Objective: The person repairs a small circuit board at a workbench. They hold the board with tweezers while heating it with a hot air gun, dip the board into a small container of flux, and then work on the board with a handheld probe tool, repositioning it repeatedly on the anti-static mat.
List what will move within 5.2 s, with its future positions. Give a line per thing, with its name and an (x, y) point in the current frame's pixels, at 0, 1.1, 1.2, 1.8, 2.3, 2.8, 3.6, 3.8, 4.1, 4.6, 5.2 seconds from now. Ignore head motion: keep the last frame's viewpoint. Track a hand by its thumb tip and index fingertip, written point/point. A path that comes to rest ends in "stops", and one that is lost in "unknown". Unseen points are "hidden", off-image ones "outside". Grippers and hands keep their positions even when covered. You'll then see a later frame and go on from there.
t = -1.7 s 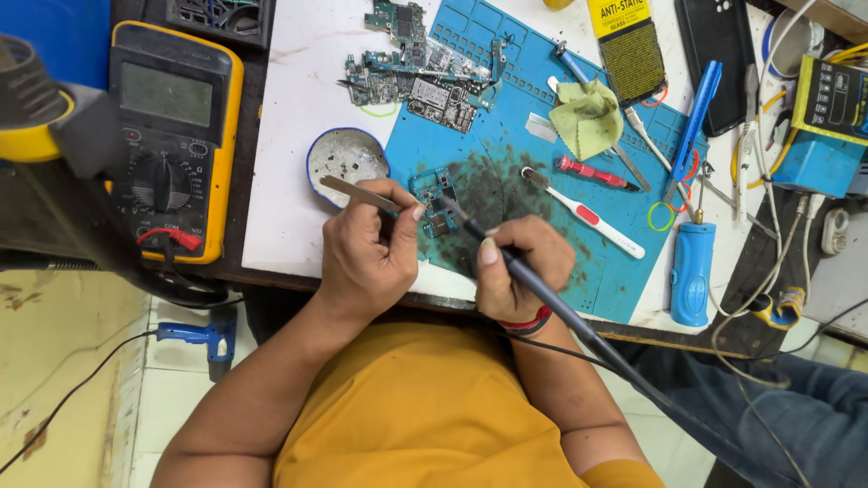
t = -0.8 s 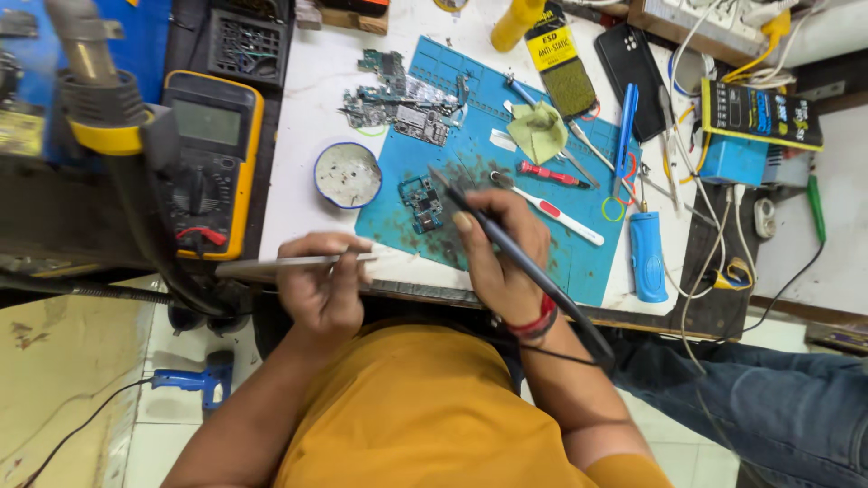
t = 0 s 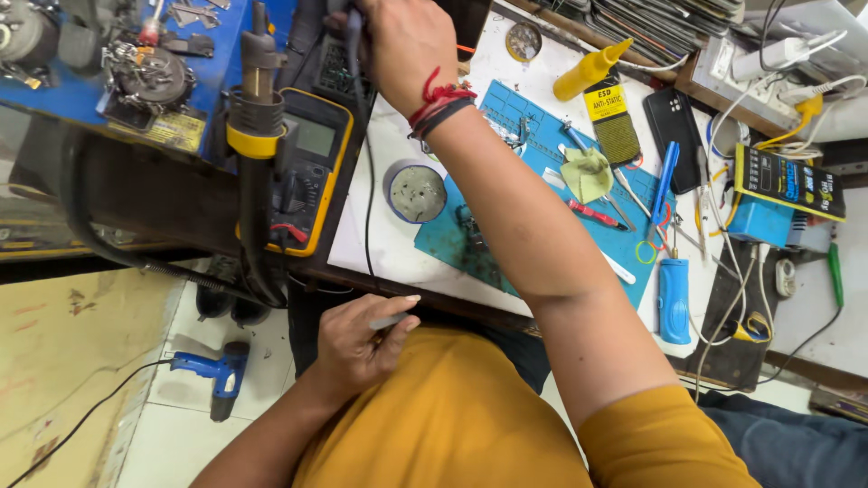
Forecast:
soldering iron: (355, 27) (396, 99) (396, 99) (396, 99) (396, 99) (396, 99) hidden hidden hidden hidden hidden
metal tweezers: (387, 321) (547, 266) (547, 282) (569, 296) (530, 279) (550, 259) (558, 251) (550, 278) (533, 280) (532, 289) (530, 287)
black and yellow hot air gun: (254, 165) (230, 166) (223, 166) (354, 177) (538, 253) (417, 269) (525, 152) (510, 153) stops
left hand: (414, 317)/(412, 299) (261, 248)/(218, 236) (262, 238)/(221, 230) (336, 277)/(302, 255) (452, 363)/(449, 352) (372, 285)/(353, 245) (591, 112)/(569, 139) (559, 123)/(532, 154) (557, 119)/(533, 148) (559, 122)/(533, 155) (552, 127)/(525, 163)
right hand: (338, 17)/(352, 4) (536, 256)/(542, 245) (521, 253)/(529, 241) (531, 308)/(533, 309) (493, 268)/(514, 254) (503, 257)/(537, 239) (548, 251)/(573, 214) (538, 279)/(556, 248) (520, 276)/(532, 262) (519, 278)/(526, 270) (514, 277)/(522, 267)

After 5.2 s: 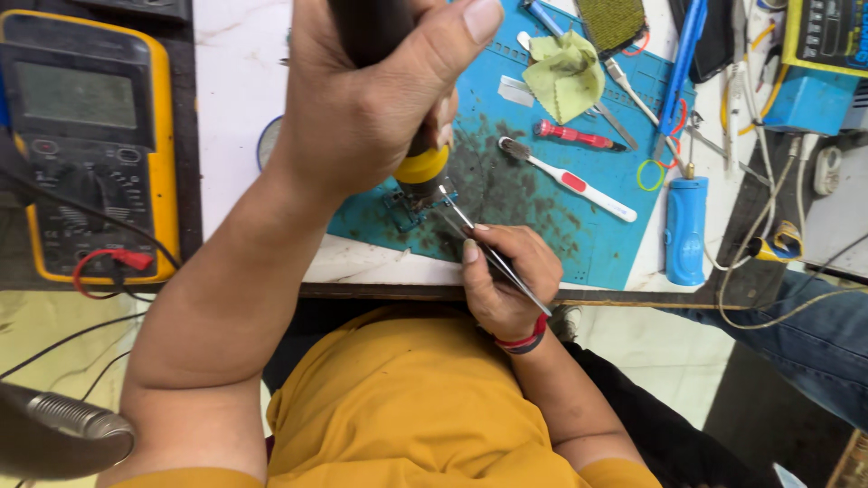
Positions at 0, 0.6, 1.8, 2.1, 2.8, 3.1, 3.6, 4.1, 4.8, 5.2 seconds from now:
left hand: (477, 15)/(441, 94) (482, 16)/(445, 86) (485, 15)/(452, 83) (487, 24)/(446, 88) (497, 31)/(449, 96) (497, 33)/(445, 107) (489, 24)/(452, 87) stops

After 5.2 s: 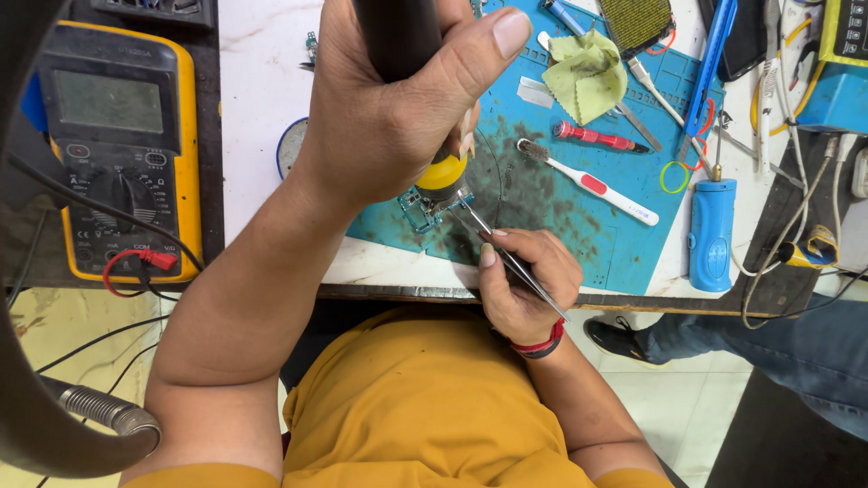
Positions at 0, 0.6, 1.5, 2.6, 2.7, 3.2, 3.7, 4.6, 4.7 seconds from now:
left hand: (512, 27)/(468, 93) (509, 27)/(465, 98) (506, 29)/(464, 98) (508, 26)/(466, 96) (505, 30)/(464, 98) (500, 31)/(458, 95) (514, 39)/(457, 113) (504, 21)/(461, 106) (504, 21)/(461, 106)

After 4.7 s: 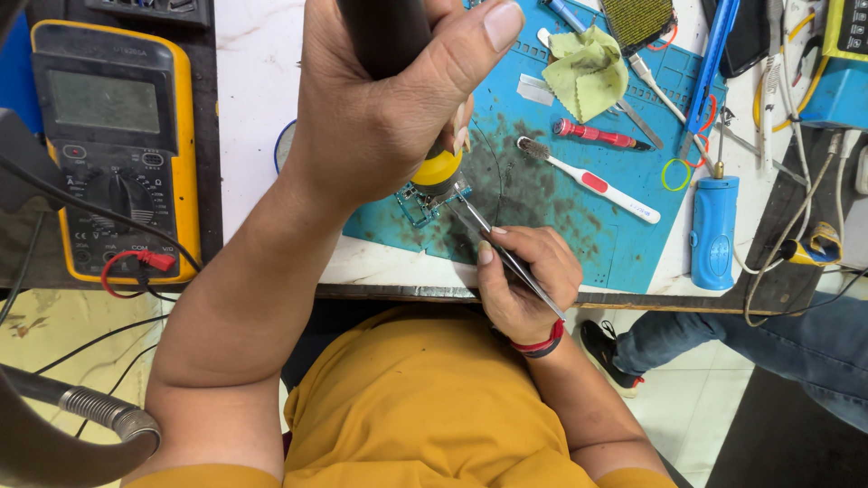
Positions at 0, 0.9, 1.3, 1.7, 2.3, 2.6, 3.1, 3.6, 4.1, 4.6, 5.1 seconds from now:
right hand: (488, 243)/(499, 234) (490, 243)/(500, 234) (488, 243)/(498, 234) (489, 241)/(499, 232) (489, 243)/(500, 234) (488, 241)/(498, 232) (489, 241)/(499, 232) (495, 253)/(505, 245) (480, 256)/(492, 250) stops

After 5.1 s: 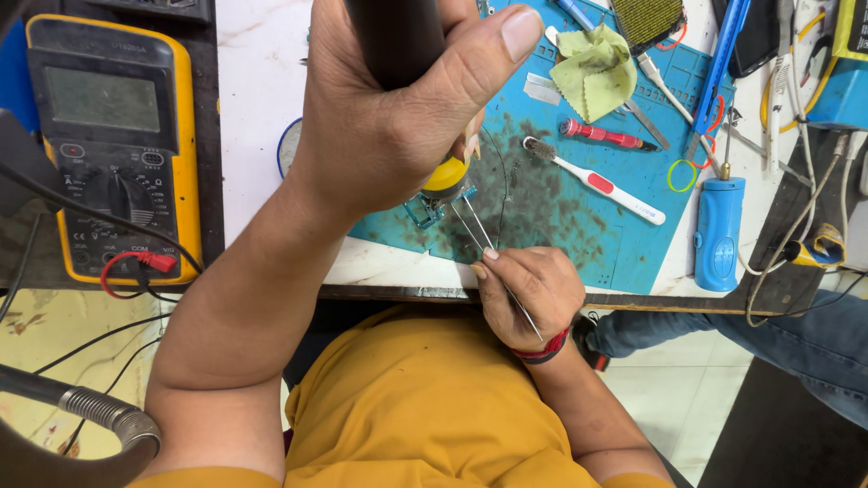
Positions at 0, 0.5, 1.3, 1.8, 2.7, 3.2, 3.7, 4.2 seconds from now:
black and yellow hot air gun: (416, 94) (414, 96) (384, 86) (377, 80) (398, 89) (399, 89) (398, 90) hidden
left hand: (516, 30)/(458, 109) (516, 30)/(459, 105) (478, 11)/(448, 91) (464, 10)/(444, 89) (496, 23)/(458, 110) stops

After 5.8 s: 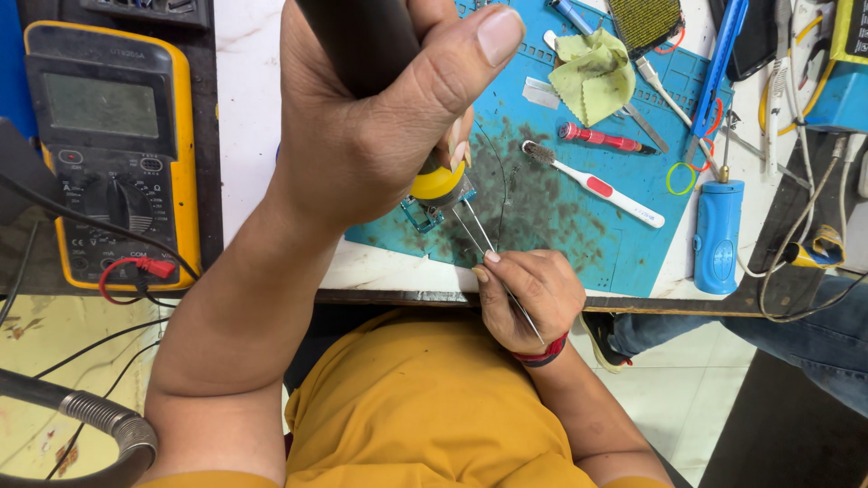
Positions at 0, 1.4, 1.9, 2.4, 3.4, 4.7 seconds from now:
black and yellow hot air gun: (393, 98) (390, 98) (387, 99) (392, 98) (359, 93) (357, 92)
left hand: (494, 30)/(450, 120) (490, 30)/(447, 114) (488, 30)/(445, 114) (491, 29)/(448, 118) (461, 21)/(422, 102) (459, 26)/(414, 106)

